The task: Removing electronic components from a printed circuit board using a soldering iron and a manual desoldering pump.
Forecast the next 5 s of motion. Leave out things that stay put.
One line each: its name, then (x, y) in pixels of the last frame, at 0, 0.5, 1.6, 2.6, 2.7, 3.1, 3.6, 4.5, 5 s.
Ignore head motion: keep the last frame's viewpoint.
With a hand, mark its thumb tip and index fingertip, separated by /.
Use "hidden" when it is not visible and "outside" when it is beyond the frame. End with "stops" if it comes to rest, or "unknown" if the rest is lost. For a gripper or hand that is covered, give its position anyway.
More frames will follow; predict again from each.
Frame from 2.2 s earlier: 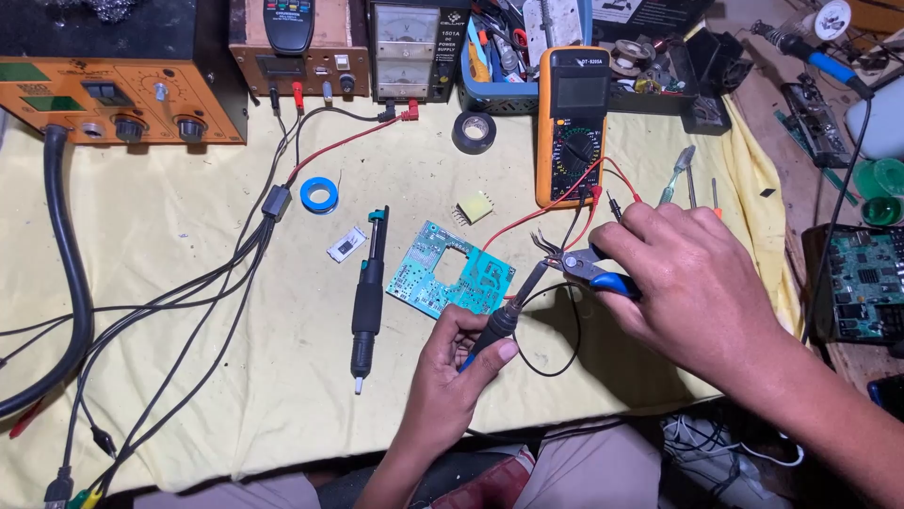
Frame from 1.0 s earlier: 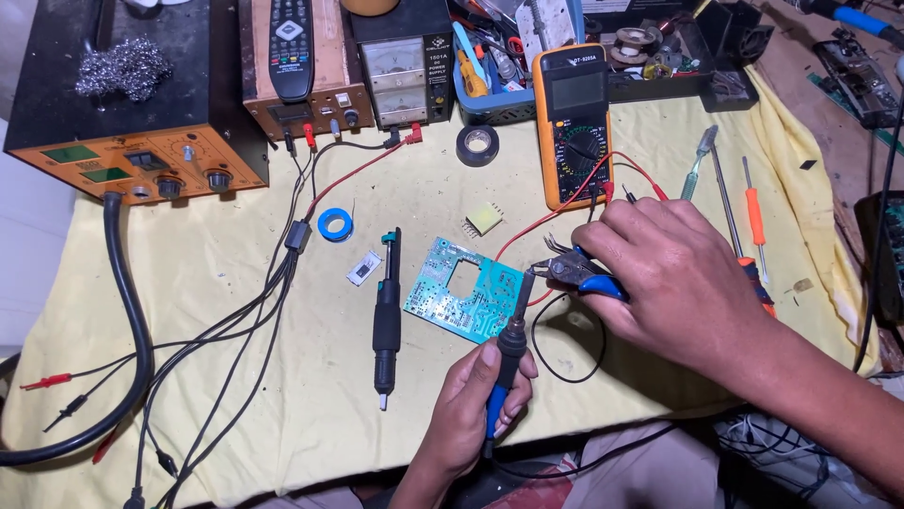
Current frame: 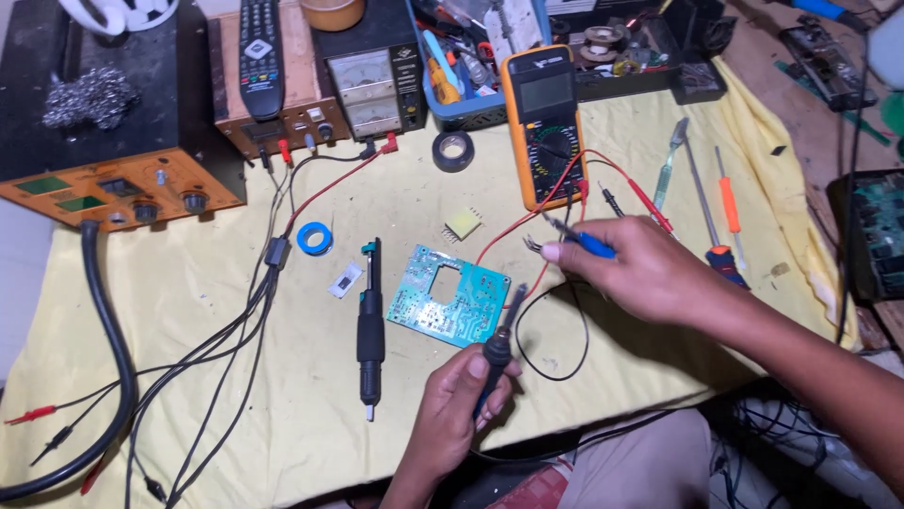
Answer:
blue-handled soldering iron: (493, 365) (441, 341) (521, 306) (561, 333) (558, 336) (553, 333) (579, 356) (592, 368) (612, 371)
blue-handled flush cutters: (585, 242) (658, 199) (674, 217) stops
steel wool ball: (90, 99) (90, 99) (90, 99) (418, 263) (438, 268) (461, 264) (432, 261) (497, 292) (430, 279)
left hand: (483, 356)/(518, 373) (436, 333)/(463, 320) (460, 292)/(442, 239) (409, 279)/(399, 260) (432, 285)/(426, 265) (451, 277)/(436, 263) (423, 271)/(411, 265) (486, 310)/(470, 296) (425, 293)/(408, 296)
right hand: (546, 251)/(591, 278) (685, 202)/(651, 212) (520, 333)/(506, 297) (567, 358)/(555, 302) (564, 360)/(554, 304) (566, 351)/(541, 308) (596, 366)/(553, 350) (595, 392)/(585, 340) (616, 395)/(613, 344)

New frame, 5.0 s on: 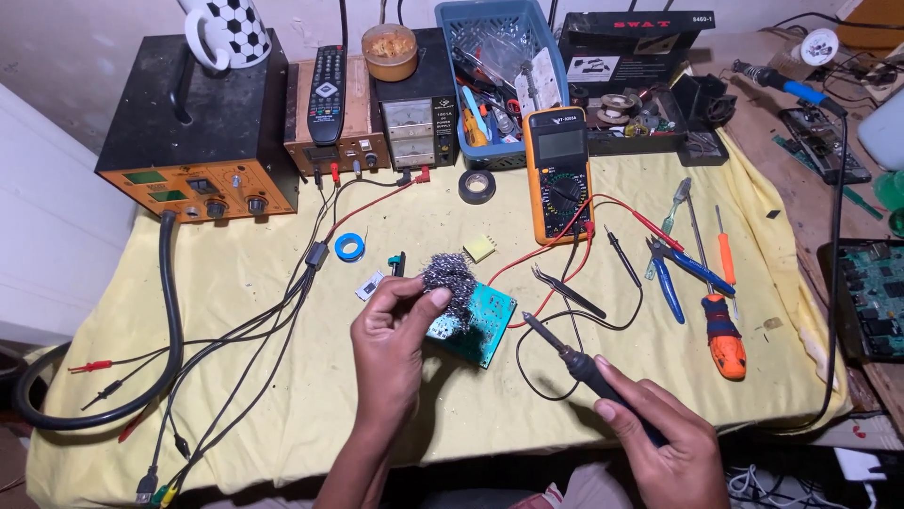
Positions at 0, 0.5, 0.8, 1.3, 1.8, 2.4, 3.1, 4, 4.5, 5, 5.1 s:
blue-handled soldering iron: (599, 385) (608, 387) (607, 389) (624, 387) (615, 378) (534, 370) (623, 377) (538, 275) (530, 278) stops
steel wool ball: (448, 283) (435, 297) (434, 299) (324, 259) (245, 238) stops
left hand: (442, 294)/(428, 295) (429, 310)/(415, 310) (426, 312)/(414, 310) (316, 273)/(297, 260) (289, 268)/(267, 242) (533, 362)/(535, 346) (504, 383)/(503, 357) (426, 276)/(413, 279) (423, 285)/(413, 289) (428, 289)/(424, 294) (427, 289)/(426, 292)
right hand: (601, 406)/(602, 361) (609, 411)/(612, 367) (613, 409)/(609, 365) (631, 411)/(634, 367) (610, 405)/(618, 382) (557, 440)/(563, 428) (642, 390)/(626, 360) (518, 264)/(521, 264) (513, 272)/(513, 275) stops

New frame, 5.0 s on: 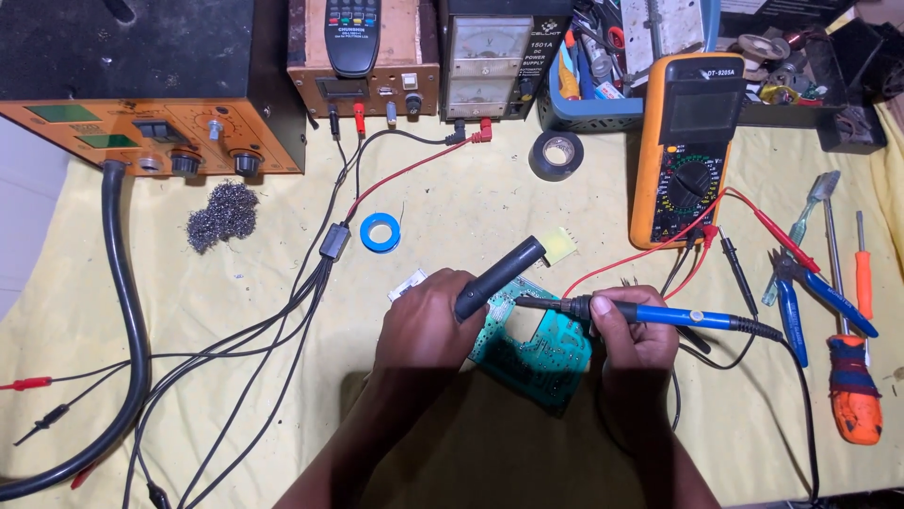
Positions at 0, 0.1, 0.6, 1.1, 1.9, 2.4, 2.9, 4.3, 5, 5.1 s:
blue-handled soldering iron: (624, 311) (623, 310) (625, 307) (624, 292) (623, 298) (620, 285) (622, 291) stops
black and teal desoldering pump: (470, 297) (470, 298) (464, 299) (465, 297) (464, 296) (466, 293) (465, 292) (410, 254) (446, 241) (445, 243)
left hand: (478, 305)/(471, 308) (478, 304)/(474, 306) (480, 299)/(479, 296) (478, 300)/(480, 298) (479, 298)/(476, 293) (478, 297)/(477, 293) (478, 298)/(474, 292) (428, 228)/(403, 220) (441, 240)/(451, 207) (442, 245)/(450, 210)
right hand: (599, 303)/(596, 304) (599, 302)/(596, 303) (596, 291)/(593, 294) (594, 282)/(592, 283) (601, 292)/(597, 284) (592, 282)/(588, 275) stops

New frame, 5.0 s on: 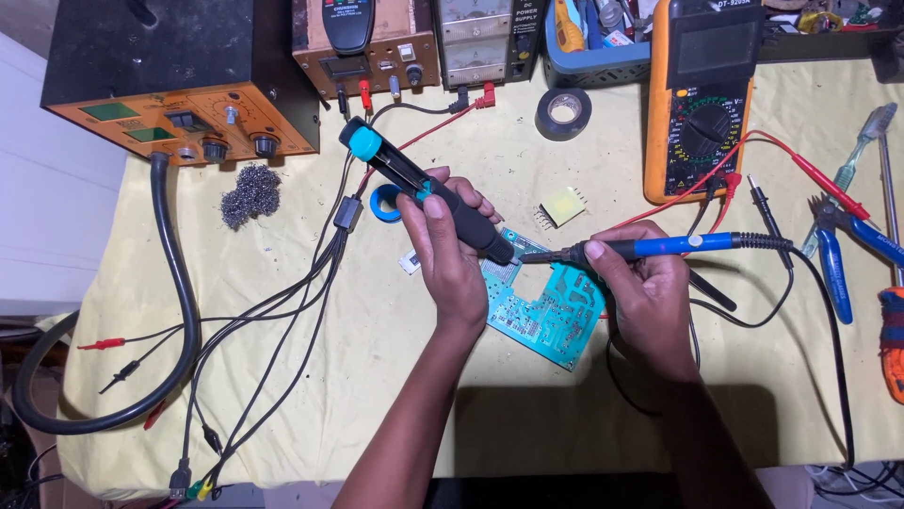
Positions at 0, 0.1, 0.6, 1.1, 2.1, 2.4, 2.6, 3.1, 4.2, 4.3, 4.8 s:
black and teal desoldering pump: (438, 202) (437, 205) (445, 217) (418, 233) (415, 233) (415, 232) (414, 230) (420, 231) (380, 264) (369, 253) (428, 227)
left hand: (430, 201)/(444, 170) (431, 205)/(443, 173) (445, 223)/(451, 190) (412, 240)/(415, 204) (413, 241)/(413, 206) (414, 241)/(414, 206) (414, 240)/(415, 205) (423, 237)/(422, 205) (294, 214)/(367, 252) (321, 226)/(355, 227) (430, 209)/(439, 198)
right hand: (591, 244)/(592, 239) (594, 244)/(592, 240) (592, 246)/(590, 239) (596, 248)/(592, 241) (599, 246)/(596, 240) (601, 246)/(597, 239) (595, 243)/(593, 243) (594, 235)/(594, 239) (609, 241)/(612, 249) (606, 240)/(611, 248) (600, 240)/(597, 240)

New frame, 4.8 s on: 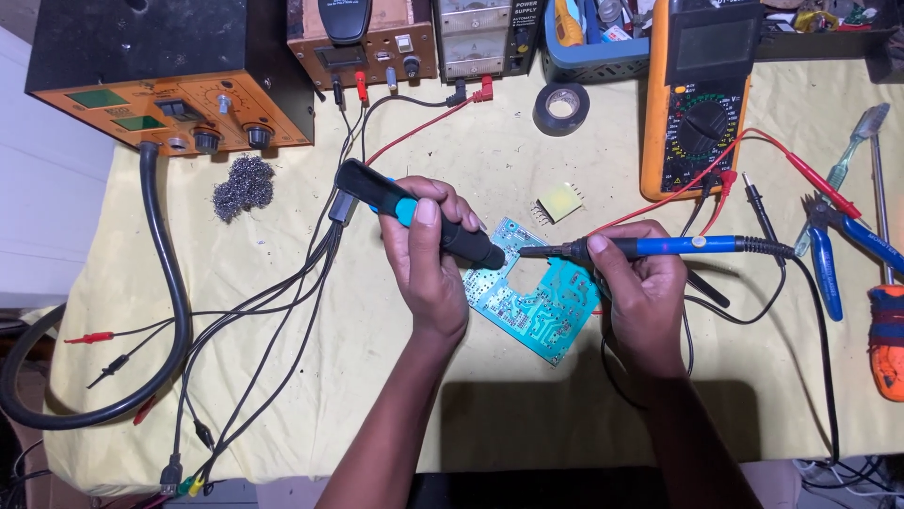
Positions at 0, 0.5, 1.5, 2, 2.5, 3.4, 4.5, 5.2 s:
blue-handled soldering iron: (626, 247) (621, 250) (623, 246) (616, 250) (617, 250) (619, 249) (683, 242) (660, 246)
black and teal desoldering pump: (427, 221) (421, 221) (414, 218) (414, 216) (414, 205) (447, 222) (399, 275) (449, 246)
left hand: (428, 202)/(438, 192) (420, 200)/(430, 192) (409, 195)/(420, 188) (430, 200)/(402, 179) (416, 198)/(408, 170) (460, 218)/(447, 193) (292, 244)/(418, 262) (443, 207)/(479, 224)
right hand: (597, 235)/(595, 236) (590, 241)/(594, 237) (594, 237)/(594, 238) (583, 240)/(586, 238) (583, 240)/(587, 238) (585, 240)/(587, 236) (667, 228)/(662, 229) (634, 230)/(631, 229)

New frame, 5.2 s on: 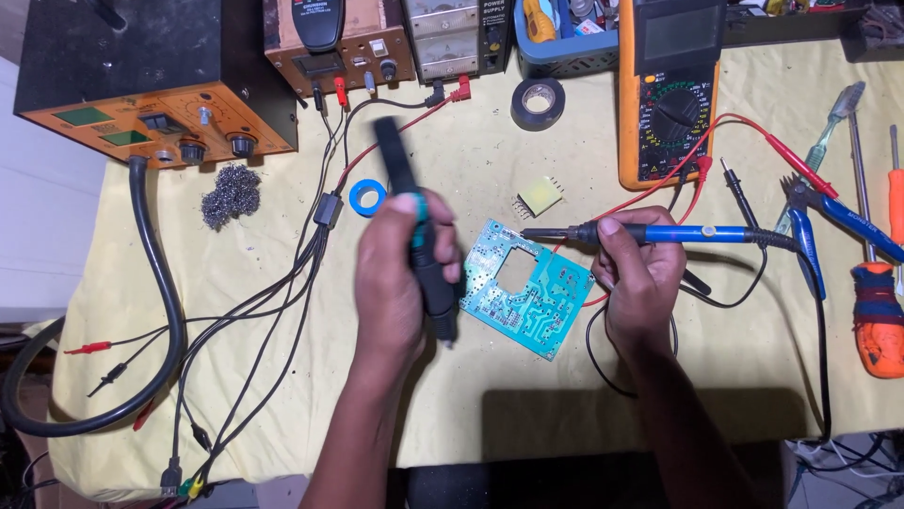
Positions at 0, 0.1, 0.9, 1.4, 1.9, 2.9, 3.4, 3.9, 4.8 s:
blue-handled soldering iron: (634, 233) (631, 234) (617, 231) (610, 232) (612, 233) (638, 233) (593, 284) (645, 331) (611, 257)
black and teal desoldering pump: (420, 240) (451, 232) (461, 251) (459, 248) (391, 166) (377, 190) (368, 235) (344, 219) (409, 208)
left hand: (412, 202)/(450, 218) (508, 230)/(488, 228) (482, 275)/(469, 245) (480, 276)/(470, 249) (393, 143)/(388, 119) (339, 179)/(356, 148) (333, 231)/(355, 196) (310, 217)/(326, 186) (405, 205)/(397, 175)
right hand: (608, 218)/(607, 218) (602, 222)/(601, 219) (588, 219)/(588, 218) (580, 221)/(585, 221) (580, 221)/(586, 221) (610, 221)/(616, 201) (529, 280)/(565, 282) (617, 334)/(616, 296) (585, 246)/(583, 239)

